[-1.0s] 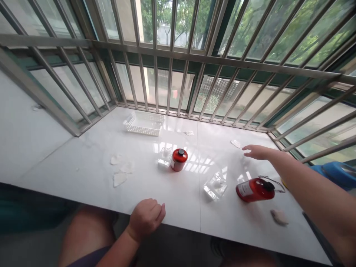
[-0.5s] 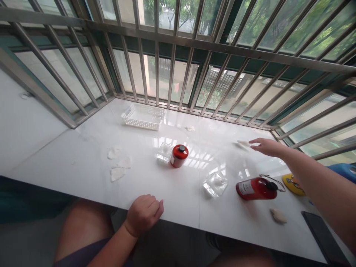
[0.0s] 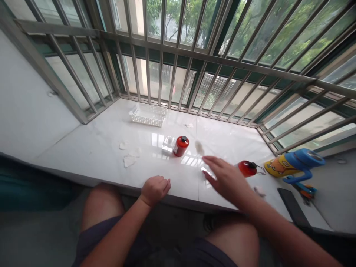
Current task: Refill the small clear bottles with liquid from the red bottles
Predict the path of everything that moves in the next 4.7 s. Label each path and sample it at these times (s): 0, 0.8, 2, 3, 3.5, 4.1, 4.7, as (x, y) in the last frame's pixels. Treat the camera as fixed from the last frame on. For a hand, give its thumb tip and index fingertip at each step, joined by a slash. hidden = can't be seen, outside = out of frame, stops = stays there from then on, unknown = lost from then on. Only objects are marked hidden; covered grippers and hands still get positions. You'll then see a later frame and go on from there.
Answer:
white cotton pad: (200, 148) hidden (168, 183) (183, 163) (162, 174) (156, 182) (171, 167)
left hand: (169, 181)/(164, 188) (168, 180)/(164, 187) (167, 182)/(164, 189) (117, 197)/(114, 193) (114, 188)/(105, 188) (115, 187)/(104, 188) (116, 185)/(105, 187)
right hand: (205, 173)/(200, 161) (169, 195)/(167, 181) (173, 192)/(169, 181) (180, 175)/(180, 167) (162, 184)/(159, 176) (160, 194)/(156, 185) (170, 179)/(168, 170)

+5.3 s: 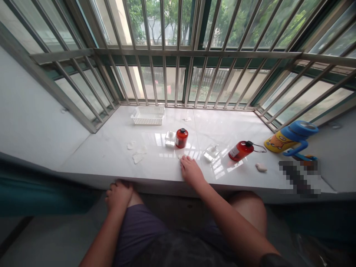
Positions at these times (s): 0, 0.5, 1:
white cotton pad: (181, 156) (164, 179) (200, 178)
right hand: (181, 166)/(179, 160) (171, 188)/(165, 185) (206, 183)/(201, 182)

